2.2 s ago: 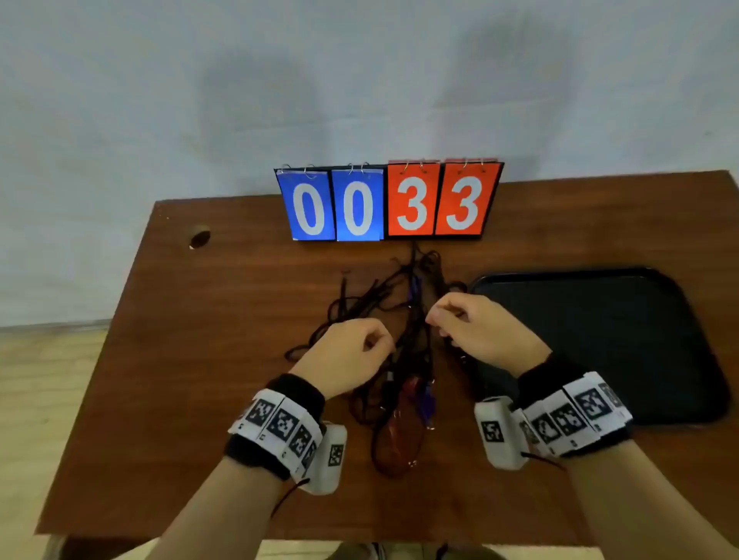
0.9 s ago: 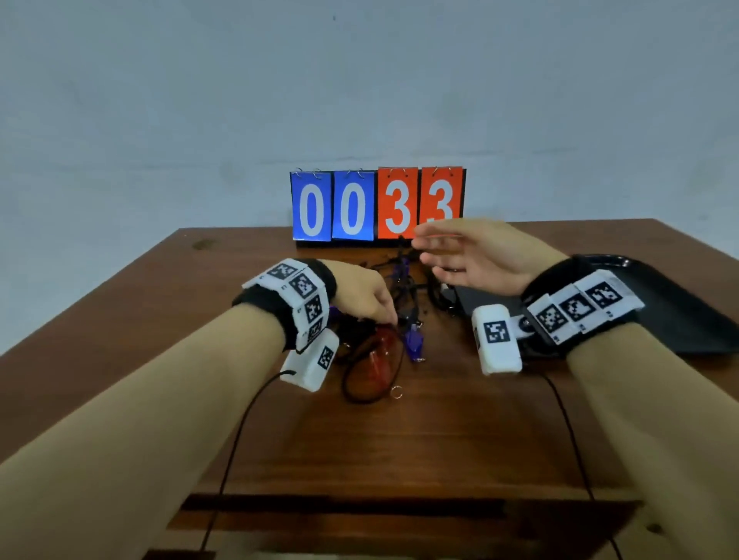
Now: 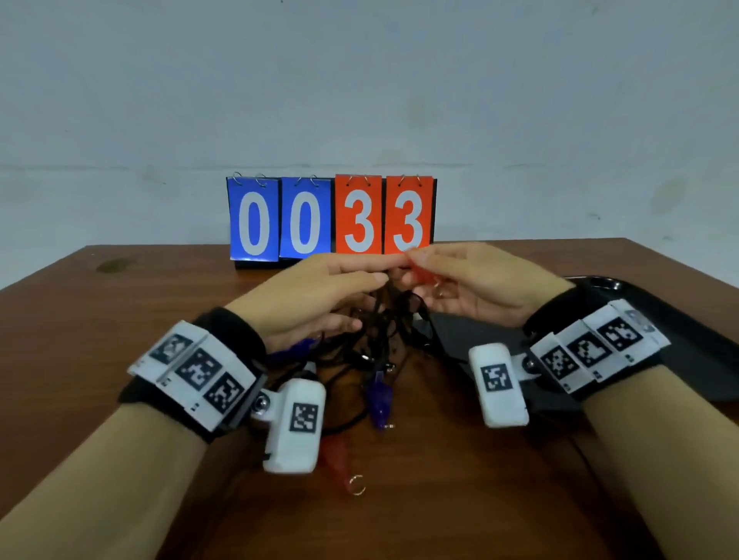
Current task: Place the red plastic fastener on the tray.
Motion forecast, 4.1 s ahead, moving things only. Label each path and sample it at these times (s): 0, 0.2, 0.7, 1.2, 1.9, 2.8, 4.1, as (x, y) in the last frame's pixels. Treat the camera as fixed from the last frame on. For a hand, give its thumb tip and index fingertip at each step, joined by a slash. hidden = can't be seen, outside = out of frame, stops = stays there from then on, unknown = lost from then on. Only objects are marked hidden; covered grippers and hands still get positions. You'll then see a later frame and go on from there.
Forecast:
red plastic whistle-like fastener: (423, 269) (461, 252) (471, 287) (469, 288) (470, 279) (467, 291) hidden
red plastic whistle-like fastener: (336, 460) (336, 460) (336, 460) (336, 460) (336, 460) (337, 458) (379, 344)
tangle of black cords: (375, 341) (375, 341) (376, 339) (391, 336) stops
left hand: (382, 280)/(407, 260) (363, 298)/(382, 308) (348, 366)/(346, 372) (347, 407)/(336, 386) (347, 412)/(350, 405) (349, 425)/(343, 408) (385, 309)/(375, 307)
right hand: (413, 251)/(397, 262) (451, 237)/(439, 245) (462, 277)/(460, 286) (472, 289)/(477, 280) (474, 278)/(466, 269) (466, 278)/(464, 281) (442, 255)/(435, 267)

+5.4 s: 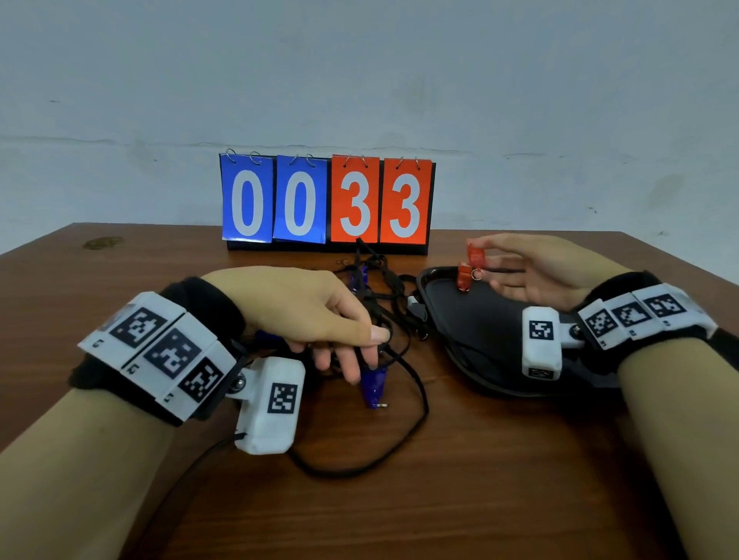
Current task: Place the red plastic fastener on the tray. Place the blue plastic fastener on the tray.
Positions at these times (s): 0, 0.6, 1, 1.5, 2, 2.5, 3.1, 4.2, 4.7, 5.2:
red plastic whistle-like fastener: (477, 255) (488, 275) (485, 275) (486, 279) (476, 276) stops
blue plastic whistle-like fastener: (373, 386) (373, 386) (373, 386) (373, 386) (373, 386) (373, 386) (370, 379) (386, 388) (419, 296) (426, 290)
left hand: (390, 328)/(376, 360) (389, 327)/(390, 354) (388, 323)/(387, 348) (389, 325)/(387, 348) (389, 328)/(397, 339) (387, 327)/(393, 337) (382, 330)/(369, 349) (374, 358)/(383, 353) (398, 283)/(399, 272) (399, 277)/(397, 270)
right hand: (486, 242)/(468, 247) (483, 261)/(477, 267) (484, 263)/(478, 268) (485, 267)/(479, 271) (480, 267)/(473, 272) (475, 265)/(469, 268) (472, 260)/(468, 273) (453, 245)/(442, 259) (439, 256)/(436, 272) (430, 276)/(409, 293)

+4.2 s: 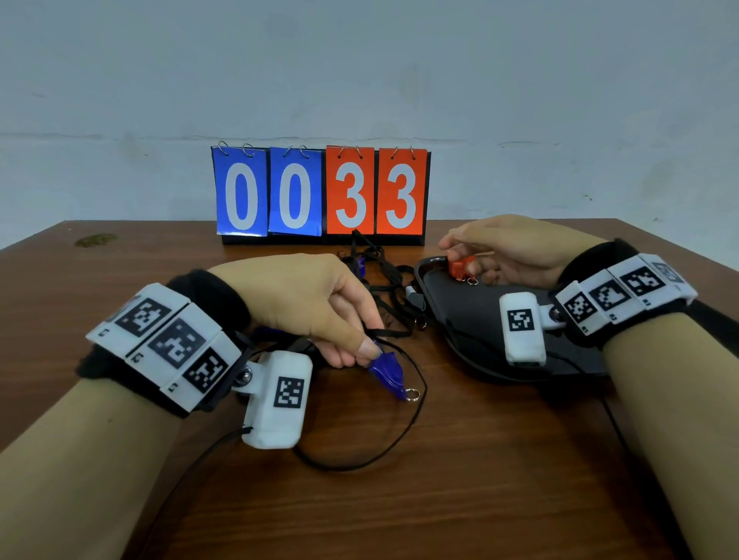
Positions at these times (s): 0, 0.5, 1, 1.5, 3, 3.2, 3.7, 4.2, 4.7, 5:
blue plastic whistle-like fastener: (388, 373) (417, 283) (424, 277) (466, 255) (490, 256) (489, 260) (484, 261) (483, 269) stops
black plastic whistle-like fastener: hidden hidden hidden hidden (364, 319) (392, 319) (395, 320) (398, 313) (395, 270) (394, 244)
left hand: (373, 347)/(383, 342) (396, 271)/(397, 260) (397, 265)/(395, 259) (373, 288)/(354, 298) (384, 293)/(392, 293) (403, 290)/(408, 292) (404, 292)/(411, 296) (402, 286)/(410, 289) (390, 251)/(395, 246) (385, 222)/(379, 219)
right hand: (450, 234)/(439, 248) (436, 244)/(434, 261) (428, 264)/(407, 282) (458, 244)/(444, 265) (483, 262)/(492, 281) (483, 267)/(496, 285) (489, 259)/(491, 273) (489, 256)/(507, 277) (458, 212)/(456, 225) (416, 223)/(390, 244)

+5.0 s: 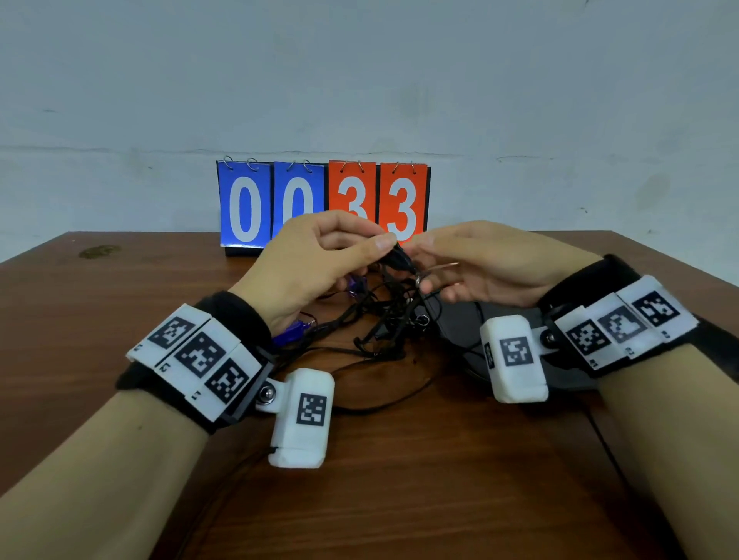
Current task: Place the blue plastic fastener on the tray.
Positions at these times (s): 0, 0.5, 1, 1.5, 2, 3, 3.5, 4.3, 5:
black plastic whistle-like fastener: (398, 259) (450, 217) (504, 258) (499, 277) (495, 275) hidden hidden hidden hidden
black plastic whistle-like fastener: hidden hidden hidden hidden hidden hidden (420, 316) (431, 310) (454, 296)
tangle of black cords: (387, 322) (387, 322) (387, 322) (387, 322) (387, 322) (403, 333) (398, 331) (420, 327) (420, 329)
left hand: (390, 238)/(383, 234) (382, 242)/(394, 257) (395, 297)/(404, 315) (399, 303)/(406, 319) (406, 315)/(402, 334) (406, 321)/(416, 332) (413, 315)/(413, 331) (424, 336)/(432, 320) (414, 305)/(429, 307)
right hand: (420, 238)/(394, 258) (456, 215)/(438, 228) (498, 253)/(509, 267) (497, 275)/(498, 282) (498, 278)/(499, 281) (459, 264)/(447, 273) (436, 294)/(420, 302) (435, 297)/(420, 306) (450, 288)/(440, 298)

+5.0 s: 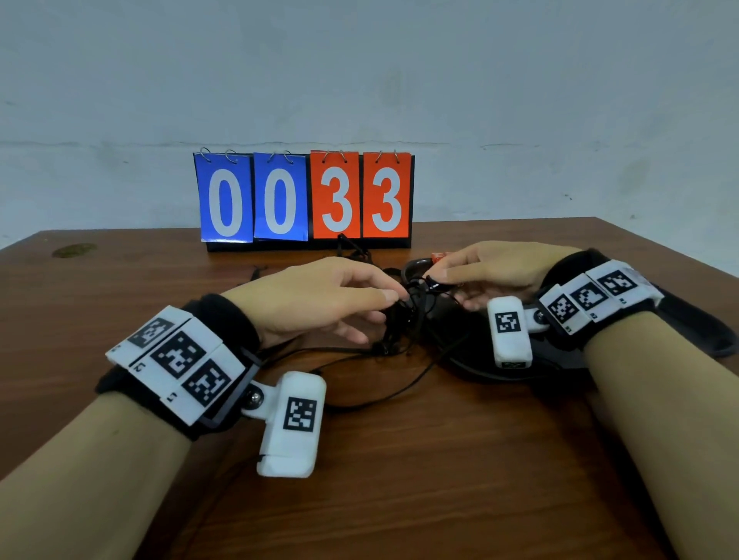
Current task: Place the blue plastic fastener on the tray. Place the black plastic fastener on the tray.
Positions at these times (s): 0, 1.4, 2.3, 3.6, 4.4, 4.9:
black plastic whistle-like fastener: (436, 284) (501, 263) (499, 271) stops
black plastic whistle-like fastener: hidden hidden hidden (402, 316) (400, 279) (436, 250)
tangle of black cords: (401, 318) (403, 316) (403, 316) (396, 341) (381, 332) (381, 332)
left hand: (395, 294)/(411, 295) (401, 321)/(402, 307) (400, 323)/(406, 316) (371, 329)/(405, 325) (354, 252)/(382, 251) (346, 265)/(342, 267)
right hand: (433, 276)/(424, 287) (505, 261)/(513, 258) (500, 253)/(504, 263) (415, 284)/(393, 297) (422, 265)/(400, 270) (447, 233)/(430, 234)

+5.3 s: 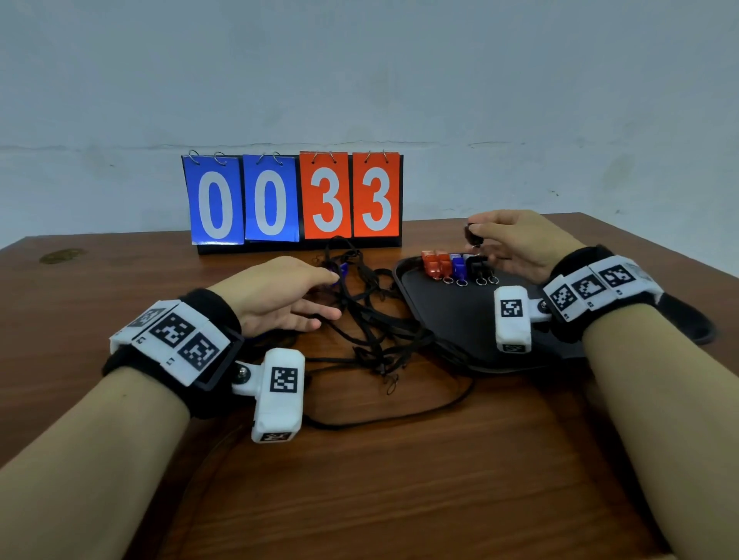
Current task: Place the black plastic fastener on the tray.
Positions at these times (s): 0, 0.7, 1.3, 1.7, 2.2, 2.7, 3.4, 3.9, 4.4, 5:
black plastic whistle-like fastener: (473, 234) (502, 261) (499, 266) (500, 266) hidden hidden hidden (498, 265) stops
blue plastic whistle-like fastener: (341, 271) (341, 271) (335, 270) (329, 271) (368, 247) (381, 240) (438, 227) (510, 236) (516, 246) (513, 248)
left hand: (340, 275)/(338, 276) (340, 278)/(339, 280) (335, 256)/(333, 254) (324, 247)/(335, 238) (329, 247)/(349, 235) (348, 244)/(368, 232) (360, 247)/(381, 238) (307, 246)/(328, 255) (302, 270)/(307, 287) (300, 280)/(303, 295)
right hand: (473, 227)/(468, 223) (503, 255)/(490, 246) (500, 254)/(494, 250) (501, 257)/(499, 258) (468, 221)/(465, 224) (403, 235)/(391, 253) (436, 210)/(429, 218) (503, 225)/(499, 235) (505, 239)/(505, 251) (505, 249)/(507, 262)

